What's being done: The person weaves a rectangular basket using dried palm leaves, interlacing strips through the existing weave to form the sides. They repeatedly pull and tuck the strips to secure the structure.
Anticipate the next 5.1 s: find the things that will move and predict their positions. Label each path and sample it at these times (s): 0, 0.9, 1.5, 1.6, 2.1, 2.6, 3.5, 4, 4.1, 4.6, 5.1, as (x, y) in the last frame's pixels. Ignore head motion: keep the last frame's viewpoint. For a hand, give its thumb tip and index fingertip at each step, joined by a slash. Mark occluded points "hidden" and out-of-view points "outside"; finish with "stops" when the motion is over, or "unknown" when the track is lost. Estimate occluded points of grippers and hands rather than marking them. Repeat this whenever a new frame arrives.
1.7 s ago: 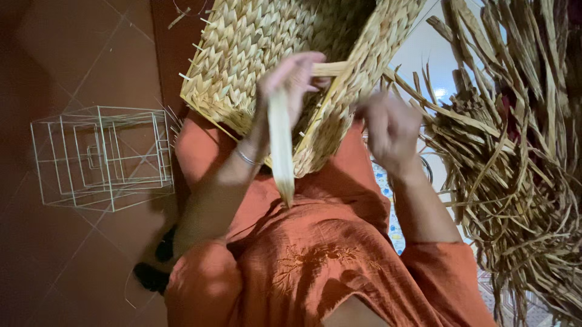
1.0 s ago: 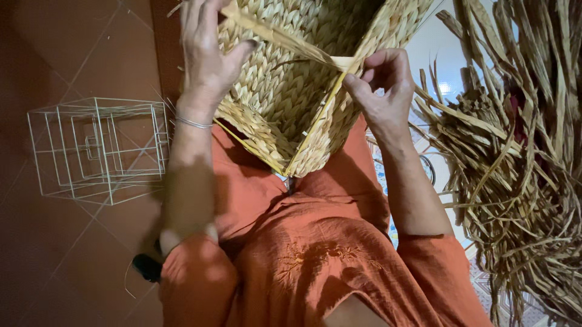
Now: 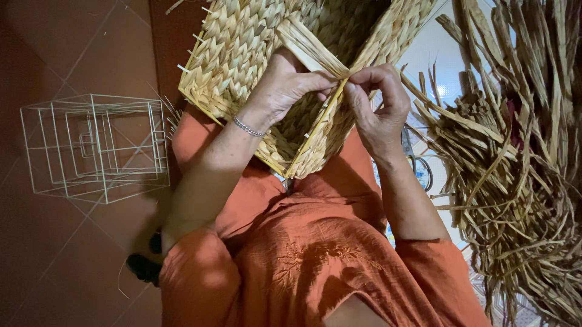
woven rectangular basket: (300, 62) (304, 56) (290, 47) (295, 47) (297, 52) (287, 50) (291, 50) (284, 52) (285, 51) (283, 52) (278, 56)
dried palm leaf strip: (296, 38) (318, 51) (349, 126) (344, 116) (345, 126) (336, 146) (263, 38) (284, 47) (284, 46) (296, 47) (316, 55)
left hand: (331, 81)/(333, 68) (346, 88)/(344, 48) (330, 82)/(324, 48) (339, 88)/(331, 57) (332, 103)/(332, 62) (327, 99)/(330, 72) (235, 21)/(236, 15) (308, 76)/(309, 61) (308, 75)/(309, 60) (317, 79)/(318, 58) (316, 104)/(314, 71)
right hand: (349, 84)/(357, 81) (359, 86)/(366, 89) (367, 173)/(367, 167) (365, 163)/(364, 149) (343, 117)/(353, 130) (335, 141)/(342, 155) (334, 78)/(348, 75) (328, 82)/(342, 77) (327, 82)/(341, 78) (325, 87)/(331, 80) (331, 101)/(338, 104)

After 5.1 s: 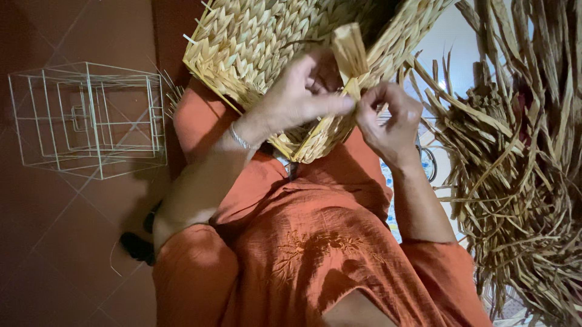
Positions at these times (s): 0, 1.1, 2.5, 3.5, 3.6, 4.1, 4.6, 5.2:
woven rectangular basket: (309, 51) (306, 56) (304, 49) (298, 50) (299, 51) (298, 50) (298, 47) (289, 48)
dried palm leaf strip: (350, 53) (338, 128) (339, 110) (327, 152) (302, 118) (282, 43) (280, 47) (290, 56)
left hand: (347, 105)/(345, 69) (324, 103)/(332, 86) (340, 91)/(339, 78) (330, 96)/(322, 86) (330, 77)/(323, 76) (273, 27)/outside (265, 54)/(255, 15) (304, 81)/(305, 59)
right hand: (360, 101)/(368, 104) (341, 114)/(341, 97) (343, 105)/(356, 97) (340, 146)/(338, 143) (348, 117)/(340, 111) (332, 93)/(349, 82) (334, 92)/(350, 87) (327, 91)/(340, 86)

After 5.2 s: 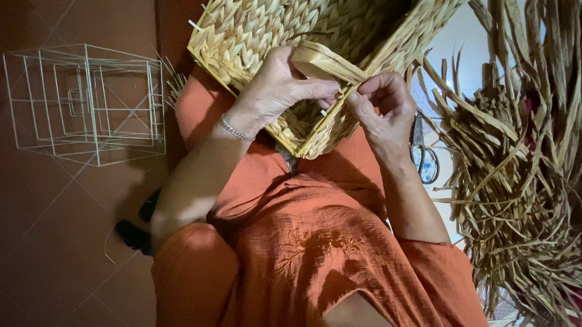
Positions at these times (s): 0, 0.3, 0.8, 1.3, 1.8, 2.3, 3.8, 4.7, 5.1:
woven rectangular basket: (316, 49) (316, 49) (325, 42) (323, 39) (338, 48) (324, 43) (319, 41) (311, 42) (312, 37)
dried palm leaf strip: (318, 57) (329, 56) (336, 66) (350, 123) (360, 115) (357, 120) (314, 57) (326, 72) (328, 69)
left hand: (332, 85)/(334, 61) (342, 87)/(343, 64) (350, 83)/(354, 61) (347, 98)/(349, 67) (358, 118)/(354, 89) (349, 104)/(347, 90) (290, 47)/(289, 26) (328, 93)/(327, 78) (330, 90)/(335, 74)
right hand: (353, 95)/(366, 91) (350, 96)/(362, 90) (357, 95)/(366, 96) (361, 152)/(362, 150) (360, 126)/(360, 136) (358, 135)/(362, 154) (344, 98)/(376, 48) (341, 101)/(352, 94) (341, 99)/(348, 94)

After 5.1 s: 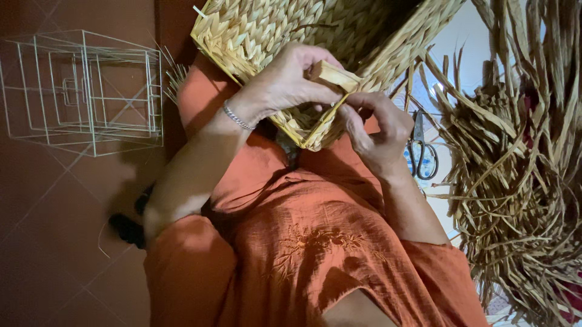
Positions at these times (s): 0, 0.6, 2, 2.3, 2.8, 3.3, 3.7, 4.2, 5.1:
woven rectangular basket: (320, 44) (319, 39) (322, 42) (320, 43) (318, 43) (310, 54) (307, 55) (310, 53) (309, 43)
dried palm leaf strip: (335, 75) (345, 125) (353, 119) (311, 73) (326, 77) (317, 87) (320, 92) (323, 89) (332, 125)
left hand: (336, 95)/(342, 79) (337, 107)/(340, 83) (332, 116)/(336, 100) (332, 91)/(325, 113) (304, 74)/(315, 38) (306, 82)/(309, 75) (320, 108)/(321, 90) (319, 106)/(330, 86) (317, 105)/(326, 95)
right hand: (347, 105)/(354, 100) (353, 144)/(359, 142) (360, 129)/(358, 153) (364, 98)/(356, 92) (340, 106)/(351, 72) (332, 116)/(348, 76) (328, 116)/(347, 105) (327, 119)/(335, 113) (349, 145)/(348, 135)

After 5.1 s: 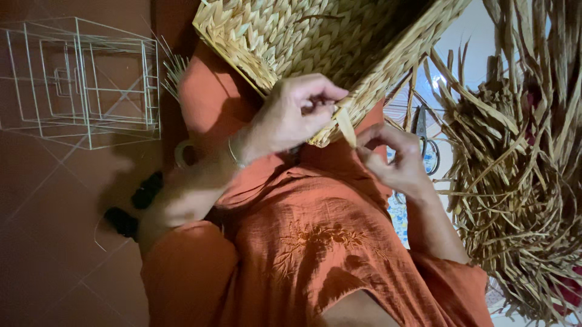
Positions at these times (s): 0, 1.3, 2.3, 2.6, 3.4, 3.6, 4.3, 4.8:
woven rectangular basket: (326, 42) (320, 44) (313, 52) (312, 56) (310, 55) (311, 49) stops
dried palm leaf strip: (346, 127) (334, 133) (325, 103) (324, 103) (324, 107) (326, 104) (326, 125) (326, 128)
left hand: (331, 107)/(341, 97) (338, 133)/(328, 118) (302, 96)/(310, 93) (310, 105)/(313, 97) (319, 114)/(330, 93) (316, 117)/(328, 89) (315, 128)/(316, 103) (316, 128)/(313, 115)
right hand: (363, 148)/(362, 138) (329, 155)/(342, 168) (330, 126)/(342, 79) (334, 126)/(352, 79) (321, 129)/(329, 121) (328, 125)/(333, 125) (323, 141)/(326, 143) (326, 138)/(338, 154)

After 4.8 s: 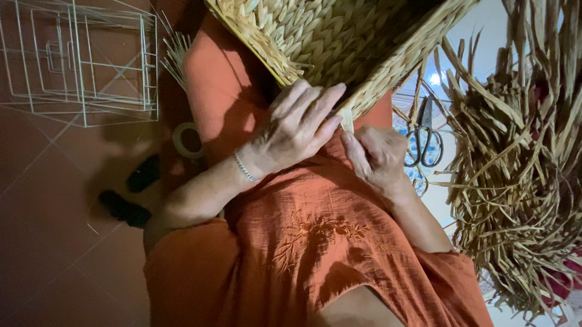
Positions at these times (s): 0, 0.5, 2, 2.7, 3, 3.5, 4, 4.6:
woven rectangular basket: (336, 34) (335, 40) (345, 50) (350, 47) (348, 47) (349, 45) (347, 44) (350, 11)
dried palm leaf strip: (346, 120) (327, 110) (346, 111) (348, 111) (349, 110) (350, 110) (349, 118) hidden
left hand: (337, 120)/(335, 106) (323, 111)/(327, 100) (330, 109)/(327, 110) (337, 124)/(336, 117) (337, 121)/(335, 110) (334, 123)/(338, 113) (324, 129)/(340, 110) (308, 87)/(314, 51)
right hand: (346, 131)/(357, 148) (338, 120)/(352, 125) (347, 120)/(356, 117) (349, 121)/(354, 124) (347, 121)/(355, 124) (349, 119)/(357, 119) (344, 126)/(355, 130) (344, 118)/(397, 80)

